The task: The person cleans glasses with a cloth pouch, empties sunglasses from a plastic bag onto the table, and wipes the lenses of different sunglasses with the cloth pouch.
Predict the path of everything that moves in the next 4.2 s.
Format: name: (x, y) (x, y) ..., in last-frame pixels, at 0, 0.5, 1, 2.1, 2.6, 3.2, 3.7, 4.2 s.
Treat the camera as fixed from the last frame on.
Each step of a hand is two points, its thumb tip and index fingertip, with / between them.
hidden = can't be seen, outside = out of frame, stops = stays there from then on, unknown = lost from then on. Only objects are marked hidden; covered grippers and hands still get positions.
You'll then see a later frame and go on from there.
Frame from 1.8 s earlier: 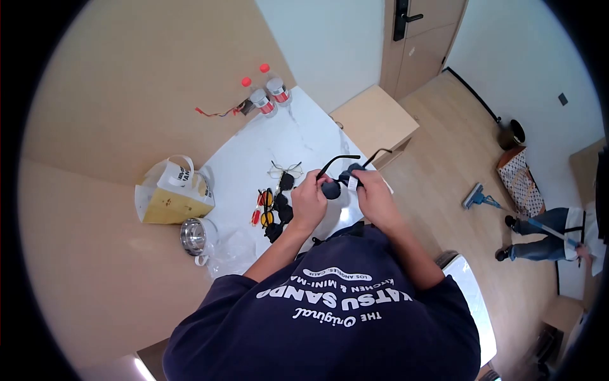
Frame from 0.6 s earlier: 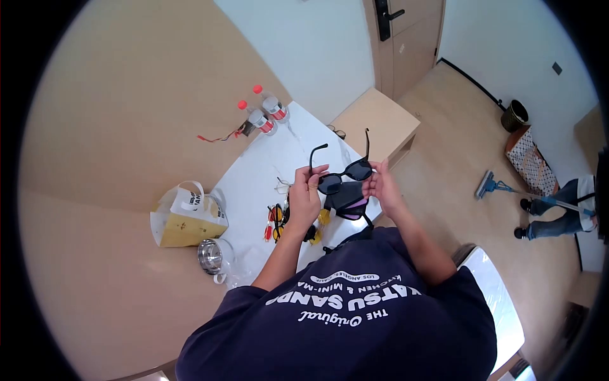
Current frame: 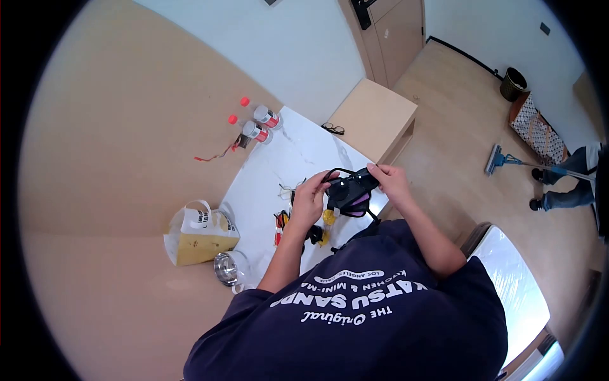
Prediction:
black sunglasses: (350, 183) (356, 191) (351, 211) (268, 269) (262, 277) (264, 283) stops
clear plastic bag: (255, 270) (255, 270) (255, 270) (252, 286) (253, 299) (263, 281) (266, 275) (272, 273)
left hand: (326, 184)/(333, 172) (338, 209)/(344, 195) (339, 233)/(334, 220) (264, 290)/(256, 283) (270, 303)/(262, 298) (277, 307)/(261, 307) (269, 291)/(256, 291) (284, 280)/(279, 279)
right hand: (369, 164)/(369, 178) (363, 170)/(364, 174) (351, 194)/(350, 196) (267, 258)/(275, 262) (270, 271)/(273, 277) (270, 289)/(271, 285) (306, 224)/(306, 225) (313, 208)/(310, 202)

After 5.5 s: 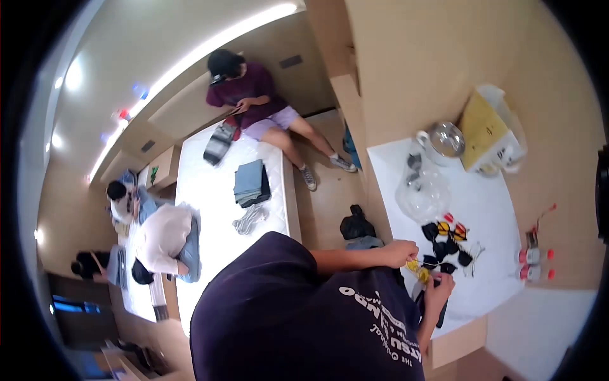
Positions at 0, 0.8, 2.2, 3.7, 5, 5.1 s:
yellow aviator sunglasses: (418, 270) (440, 263) (430, 258) (430, 262) (426, 257) (425, 258)
dark cloth pouch with purple lining: (437, 312) (437, 312) (432, 296) (426, 272) (419, 268) (418, 268)
left hand: (409, 260)/(409, 258) (436, 274)/(437, 273) (427, 237)/(427, 236) (434, 250)/(433, 247) (428, 246)/(427, 242) (426, 248)/(426, 244)
right hand: (432, 279)/(437, 277) (438, 275)/(441, 273) (447, 289)/(458, 283) (435, 274)/(441, 267) (428, 271)/(432, 261) (429, 269)/(434, 259)

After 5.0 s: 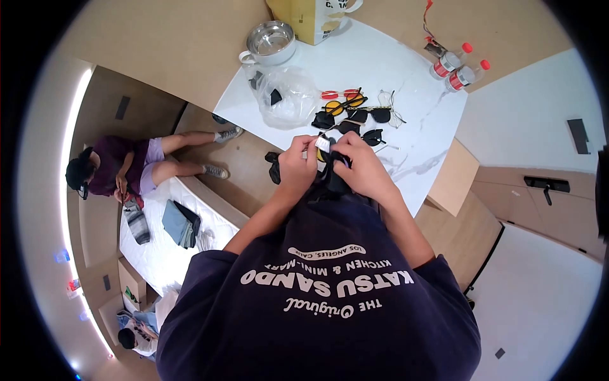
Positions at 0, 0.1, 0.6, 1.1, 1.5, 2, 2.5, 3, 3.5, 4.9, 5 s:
yellow aviator sunglasses: (325, 152) (325, 154) (325, 143) (327, 146) (326, 130) (339, 125) (336, 132) (341, 129) (337, 123) stops
dark cloth pouch with purple lining: (338, 164) (338, 164) (329, 165) (333, 168) (338, 168) (388, 130) (358, 131) (370, 117) (372, 117) (341, 126) (335, 132)
left hand: (317, 140)/(313, 139) (317, 144)/(314, 141) (312, 137)/(310, 135) (312, 137)/(310, 136) (289, 121)/(292, 124) (302, 130)/(320, 132) (308, 134)/(324, 137) (310, 132)/(324, 136) (305, 131)/(319, 133) (313, 132)/(324, 133) (311, 133)/(323, 132)
right hand: (338, 163)/(333, 151) (338, 161)/(333, 147) (332, 160)/(327, 145) (336, 162)/(328, 147) (349, 172)/(337, 150) (391, 128)/(387, 121) (359, 144)/(359, 121) (368, 133)/(370, 109) (370, 124)/(379, 108) (345, 141)/(348, 120) (339, 150)/(338, 131)

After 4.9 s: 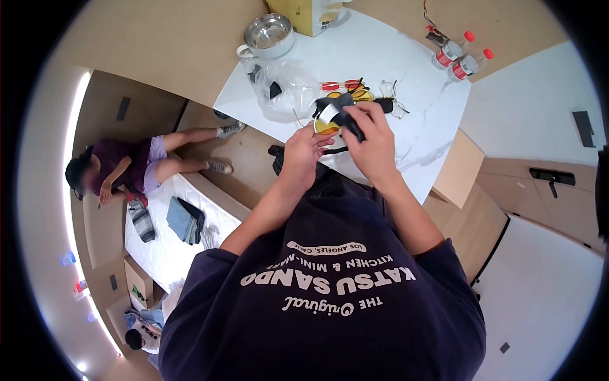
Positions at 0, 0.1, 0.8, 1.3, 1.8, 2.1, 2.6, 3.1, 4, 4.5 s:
yellow aviator sunglasses: (337, 116) (338, 113) (349, 103) (357, 129) (357, 131) (358, 132) (333, 129) (306, 100) (286, 83) (286, 83)
dark cloth pouch with purple lining: (341, 116) (335, 123) (417, 163) stops
clear plastic bag: (286, 90) (286, 90) (286, 90) (286, 90) (286, 90) (286, 90) (286, 90) (286, 90) (297, 85) (310, 96)
left hand: (313, 124)/(325, 125) (311, 125)/(324, 124) (314, 114)/(324, 122) (316, 119)/(319, 124) (314, 119)/(324, 120) (317, 123)/(325, 122) (305, 121)/(305, 117) (284, 118)/(274, 101) (289, 114)/(292, 96) (323, 141)/(329, 132)
right hand: (346, 132)/(348, 111) (340, 142)/(337, 122) (417, 155)/(432, 150) (402, 102)/(384, 111) (385, 115)/(381, 118) (386, 118)/(383, 119) (366, 125)/(365, 127) (330, 105)/(330, 107) (296, 95)/(298, 91) (379, 148)/(378, 144)

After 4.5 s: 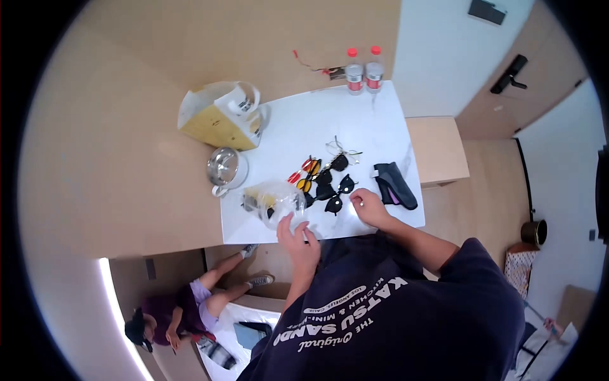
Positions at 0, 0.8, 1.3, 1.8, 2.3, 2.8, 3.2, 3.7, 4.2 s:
black sunglasses: (340, 194) (346, 195) (363, 201) (353, 252) (357, 260) (368, 251) (368, 244) (370, 230) (378, 226)
left hand: (306, 230)/(304, 222) (342, 203)/(332, 198) (354, 204)/(344, 201) (348, 239)/(347, 235) (354, 242)/(358, 240) (368, 224)/(368, 225) (366, 206)/(365, 212) (354, 188)/(357, 190) (361, 194)/(362, 187)
right hand: (354, 201)/(352, 198) (374, 260)/(379, 261) (377, 247)/(380, 242) (370, 251)/(372, 247) (369, 260)/(368, 261) (375, 252)/(371, 256) (376, 249)/(375, 248) (402, 234)/(400, 240) (411, 232)/(405, 237)

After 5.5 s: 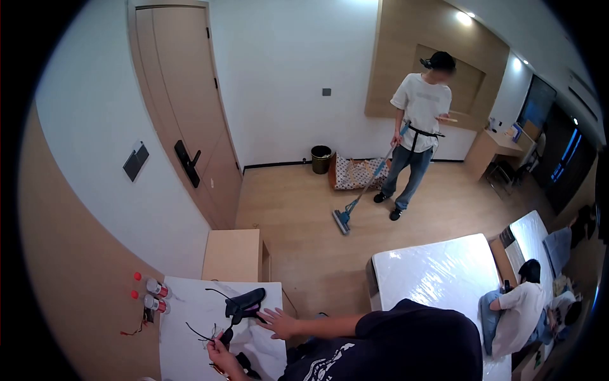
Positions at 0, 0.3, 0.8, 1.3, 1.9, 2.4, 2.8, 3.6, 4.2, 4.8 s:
black sunglasses: (231, 326) (213, 338) (207, 335) (210, 329) (212, 334) (221, 328) (222, 326) (224, 318) (206, 335) (197, 347)
dark cloth pouch with purple lining: (245, 304) (245, 304) (245, 304) (247, 312) (249, 319) (249, 319) (249, 319) (249, 319) (249, 319) (243, 319)
left hand: (213, 338)/(219, 338) (204, 349)/(207, 347) (202, 355)/(205, 353) (203, 349)/(206, 347) (206, 352)/(210, 349) (212, 345)/(215, 342) (213, 344)/(217, 342) (215, 336)/(219, 333) (204, 357)/(208, 353) (196, 368)/(200, 364)
right hand: (271, 336)/(255, 319) (277, 335)/(262, 318) (280, 332)/(270, 323) (257, 314)/(252, 308) (278, 298)/(277, 283) outside outside outside (218, 324)/(215, 317) (241, 312)/(243, 307)

